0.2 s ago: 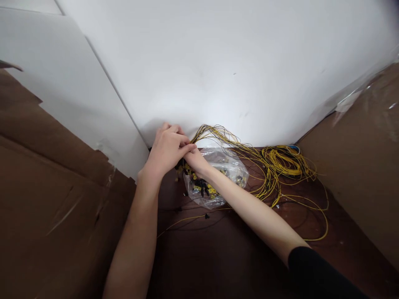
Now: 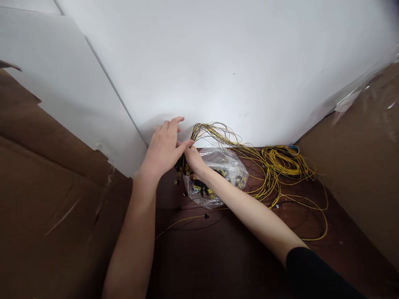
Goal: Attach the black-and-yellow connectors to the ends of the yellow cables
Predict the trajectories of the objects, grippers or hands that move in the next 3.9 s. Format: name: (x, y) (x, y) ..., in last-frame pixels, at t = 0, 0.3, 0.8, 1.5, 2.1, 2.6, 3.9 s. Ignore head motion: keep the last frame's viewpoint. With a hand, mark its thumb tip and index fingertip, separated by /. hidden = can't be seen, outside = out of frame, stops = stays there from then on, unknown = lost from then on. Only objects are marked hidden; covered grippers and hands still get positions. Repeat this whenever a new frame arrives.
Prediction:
bundle of yellow cables with connectors: (203, 128) (208, 126) (212, 126) (204, 129) (198, 135) (201, 131) (204, 134)
left hand: (190, 141)/(186, 121) (183, 150)/(177, 156) (187, 158)/(184, 161) (191, 151)/(190, 155) (196, 144)/(190, 147) (195, 144)/(193, 152) (194, 136)/(184, 152)
right hand: (178, 140)/(174, 148) (190, 128)/(185, 139) (195, 129)/(188, 137) (183, 136)/(183, 145) (175, 144)/(169, 151) (170, 149)/(165, 151) (204, 143)/(210, 150)

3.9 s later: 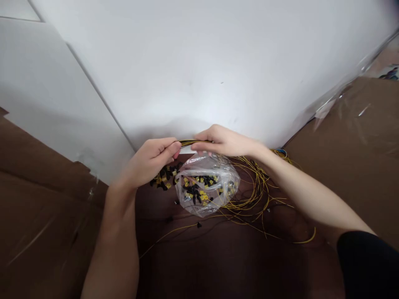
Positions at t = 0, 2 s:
bundle of yellow cables with connectors: (193, 142) (213, 154)
right hand: (193, 152)/(199, 158) (291, 161)/(284, 156)

